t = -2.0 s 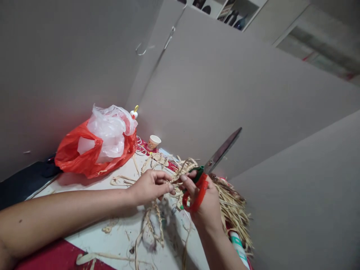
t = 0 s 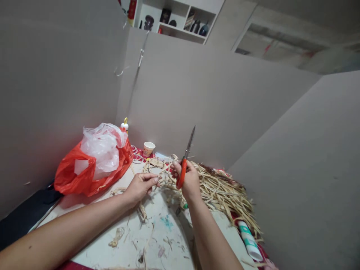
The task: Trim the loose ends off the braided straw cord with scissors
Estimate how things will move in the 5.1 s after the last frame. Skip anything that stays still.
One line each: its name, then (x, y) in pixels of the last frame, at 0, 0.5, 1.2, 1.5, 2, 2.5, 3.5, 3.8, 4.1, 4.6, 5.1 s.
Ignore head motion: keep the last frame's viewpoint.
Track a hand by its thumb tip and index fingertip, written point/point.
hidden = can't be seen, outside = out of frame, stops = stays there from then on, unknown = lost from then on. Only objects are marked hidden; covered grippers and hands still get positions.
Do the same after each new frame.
scissors with red and green handles: (184, 159) (197, 191) (188, 200) (188, 203) (189, 204) (189, 204) (190, 172) (203, 171) (200, 176) (197, 180) (197, 211)
braided straw cord: (159, 178) (158, 180) (154, 203) (154, 205) (153, 210) (153, 214) (164, 197) (170, 196) (167, 197) (168, 195) (156, 207)
left hand: (161, 177)/(162, 180) (160, 179)/(160, 179) (166, 188)/(166, 188) (167, 191)/(166, 189) (165, 192)/(165, 191) (166, 192)/(165, 192) (171, 193)/(171, 200) (172, 195)/(170, 200) (168, 199)/(170, 200) (171, 194)/(171, 196) (170, 191)/(168, 192)
right hand: (174, 160)/(177, 164) (195, 201)/(200, 198) (190, 208)/(196, 203) (190, 210)/(198, 209) (191, 212)/(202, 214) (191, 213)/(204, 215) (175, 183)/(180, 182) (185, 179)/(191, 178) (182, 181)/(190, 181) (185, 188)/(191, 191) (200, 225)/(204, 219)

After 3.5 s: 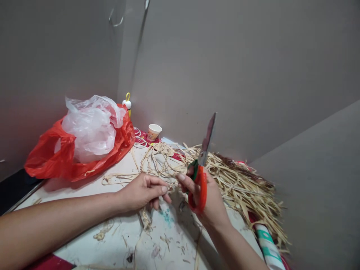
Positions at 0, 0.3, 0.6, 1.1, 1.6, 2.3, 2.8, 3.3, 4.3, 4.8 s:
scissors with red and green handles: (201, 164) (222, 164) (216, 170) (211, 175) (203, 209) (200, 207) (198, 209) (200, 210) (197, 206) (193, 208)
braided straw cord: (163, 191) (171, 192) (166, 191) (168, 189) (150, 203) (149, 204) (148, 206) (146, 207) stops
left hand: (171, 188)/(171, 195) (172, 191)/(170, 196) (168, 194)/(170, 195) (171, 190)/(171, 190) (171, 186)/(168, 185) (171, 185)/(168, 184) (170, 186)/(168, 184) (168, 185)/(166, 184) stops
right hand: (178, 176)/(186, 175) (193, 173)/(202, 171) (188, 175)/(199, 175) (192, 183)/(199, 187) (204, 225)/(212, 220) (203, 219)/(210, 216) (199, 220)/(209, 217) (200, 220)/(212, 215) (199, 218)/(211, 212) (195, 220)/(208, 221)

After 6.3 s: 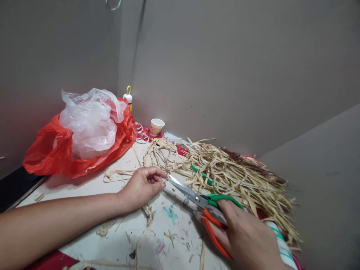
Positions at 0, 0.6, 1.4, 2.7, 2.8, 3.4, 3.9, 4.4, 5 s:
scissors with red and green handles: (202, 202) (199, 203) (201, 202) (204, 208) (204, 208) (199, 213) (199, 210) (197, 211) (221, 213)
braided straw cord: (148, 207) (147, 210) (146, 197) (151, 208) (151, 209) (149, 210) (148, 211) (147, 213) (147, 210)
left hand: (166, 186)/(167, 180) (155, 184)/(164, 175) (168, 171)/(167, 176) (174, 187)/(173, 188) (175, 187)/(173, 190) (172, 188)/(170, 194) (171, 188)/(168, 195) (170, 189)/(167, 196) (172, 186)/(171, 188)
right hand: (205, 216)/(217, 211) (205, 217)/(221, 218) (201, 215)/(210, 212) (206, 219)/(219, 222) (206, 220)/(219, 224) (199, 224)/(210, 226) (202, 222)/(216, 226) (197, 225)/(213, 227) (207, 220)/(218, 223)

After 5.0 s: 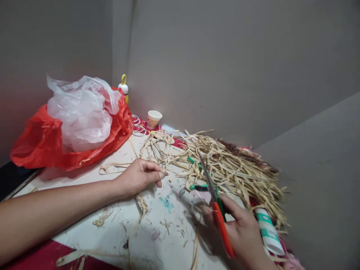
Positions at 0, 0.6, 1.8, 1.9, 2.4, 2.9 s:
scissors with red and green handles: (215, 201) (190, 147) (311, 134) (348, 139) (321, 135) (253, 146)
braided straw cord: (142, 200) (163, 172) (161, 161) (163, 160) (168, 163) (176, 179)
left hand: (168, 177)/(167, 179) (166, 173)/(162, 182) (156, 166)/(161, 161) (155, 162)/(161, 161) (143, 145)/(151, 127) (175, 185)/(173, 163)
right hand: (202, 208)/(212, 210) (169, 161)/(179, 161) (248, 130)/(256, 139) (270, 128)/(277, 140) (251, 130)/(256, 140) (198, 148)/(207, 152)

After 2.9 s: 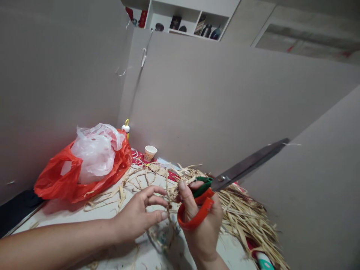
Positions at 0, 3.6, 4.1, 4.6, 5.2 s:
scissors with red and green handles: (217, 184) hidden hidden hidden (199, 183)
braided straw cord: (169, 210) (140, 206) (141, 206) (142, 206) (165, 208)
left hand: (169, 218)/(167, 196) (152, 193)/(153, 186) (151, 193)/(157, 183) (157, 192)/(155, 190) (166, 219)/(167, 214)

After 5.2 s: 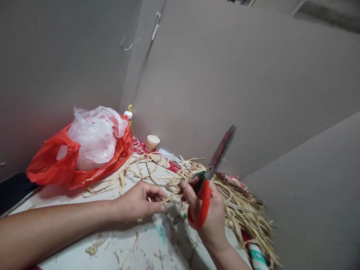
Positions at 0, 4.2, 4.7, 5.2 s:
scissors with red and green handles: (207, 177) hidden hidden (235, 227)
braided straw cord: (167, 200) (155, 212) (156, 207) (156, 211)
left hand: (168, 211)/(169, 205) (167, 192)/(165, 187) (166, 189)/(163, 185) (166, 195)/(162, 189)

